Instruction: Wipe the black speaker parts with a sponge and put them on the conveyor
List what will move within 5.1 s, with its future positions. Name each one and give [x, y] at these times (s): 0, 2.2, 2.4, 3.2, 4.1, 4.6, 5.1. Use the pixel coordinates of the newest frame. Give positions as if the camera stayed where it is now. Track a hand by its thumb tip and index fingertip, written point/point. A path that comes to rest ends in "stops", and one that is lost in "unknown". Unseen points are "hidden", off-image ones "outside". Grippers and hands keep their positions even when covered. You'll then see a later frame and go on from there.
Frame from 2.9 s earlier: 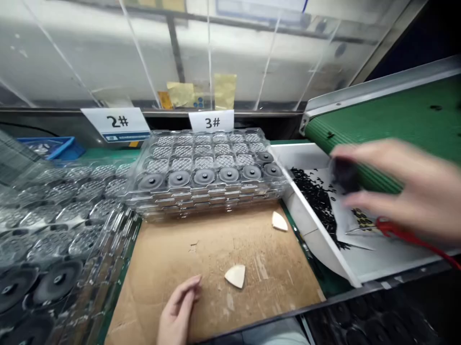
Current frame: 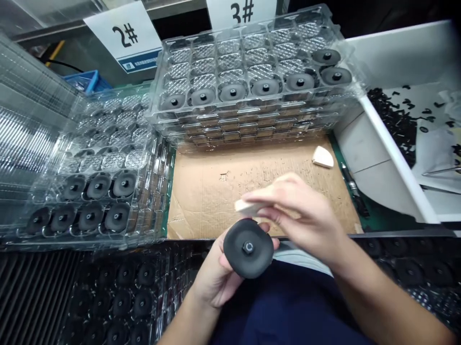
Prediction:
black speaker part: [248, 248] [269, 248] [261, 246] [217, 237] [237, 239] [246, 246] hidden
white wedge sponge: [249, 206] [307, 208] [249, 262] [250, 212] [244, 258] [268, 209] hidden
left hand: [238, 256]/[250, 220] [251, 262]/[268, 220] unknown
right hand: [261, 217]/[240, 212] [302, 217]/[288, 201] [283, 266]/[248, 258] [254, 214]/[244, 210] [253, 253]/[231, 249] [273, 211]/[256, 205] [289, 246]/[256, 243]

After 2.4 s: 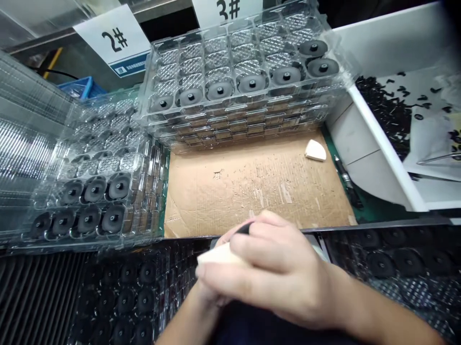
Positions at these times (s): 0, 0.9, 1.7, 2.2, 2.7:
black speaker part: [244, 241] [203, 234] [222, 235] [231, 242] hidden
white wedge sponge: [220, 256] [242, 209] [224, 253] [256, 205] hidden
right hand: [255, 258]/[224, 252] [245, 210]/[236, 207] [233, 248]/[214, 245] [260, 207]/[245, 202] [264, 240]/[235, 238]

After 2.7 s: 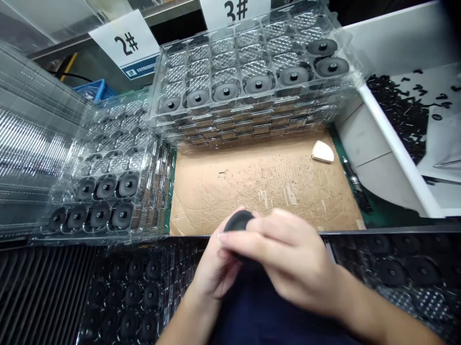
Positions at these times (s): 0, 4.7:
right hand: [267, 241]/[238, 238] [230, 247]/[214, 237]

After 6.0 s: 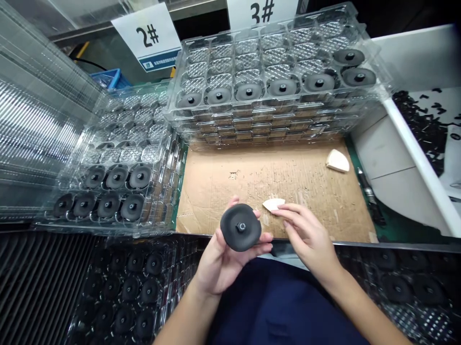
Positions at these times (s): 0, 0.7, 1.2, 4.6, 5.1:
black speaker part: [241, 227] [259, 276] [282, 318] [312, 58] [312, 58]
left hand: [224, 232]/[236, 202] [271, 299]/[228, 245] outside/[286, 340] unknown
right hand: [287, 221]/[273, 212] [285, 282]/[277, 263] [295, 312]/[289, 275] unknown

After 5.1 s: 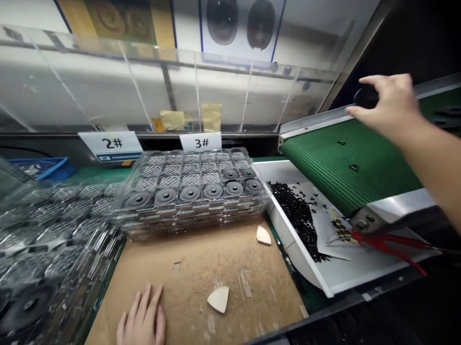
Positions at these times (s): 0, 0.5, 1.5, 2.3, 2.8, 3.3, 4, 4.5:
black speaker part: [367, 97] [222, 329] [181, 314] [194, 335] [211, 330] [211, 330] [212, 329] [205, 321]
white wedge sponge: [219, 299] [219, 299] [217, 311] outside [226, 324] [217, 323] [204, 322] [237, 307]
left hand: [158, 310]/[159, 290] outside/[203, 313] [168, 320]/[182, 299] [198, 337]/[197, 301] outside/[207, 298] unknown
right hand: [341, 113]/[354, 92] outside/[205, 318] [216, 313]/[211, 305] outside/[183, 336] [229, 329]/[213, 325] [212, 327]/[191, 335] [233, 330]/[211, 330] [233, 302]/[226, 298]

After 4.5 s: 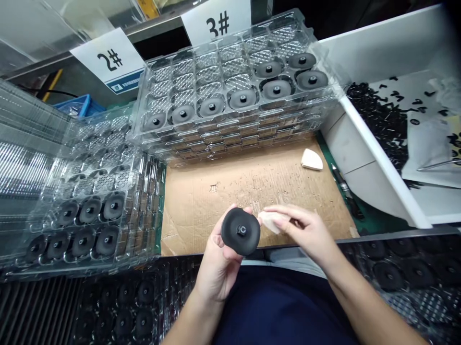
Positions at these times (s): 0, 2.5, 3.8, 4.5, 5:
black speaker part: [241, 231] [248, 240] [222, 243] [211, 250] [233, 253]
white wedge sponge: [273, 221] [239, 214] [241, 206] [208, 276] [250, 245]
left hand: [233, 250]/[235, 207] [232, 254]/[254, 213] [211, 258]/[225, 217] [209, 268]/[213, 227] [216, 283]/[231, 225]
right hand: [270, 217]/[261, 213] [258, 214]/[234, 218] [245, 214]/[229, 210] [207, 270]/[194, 266] [260, 247]/[244, 239]

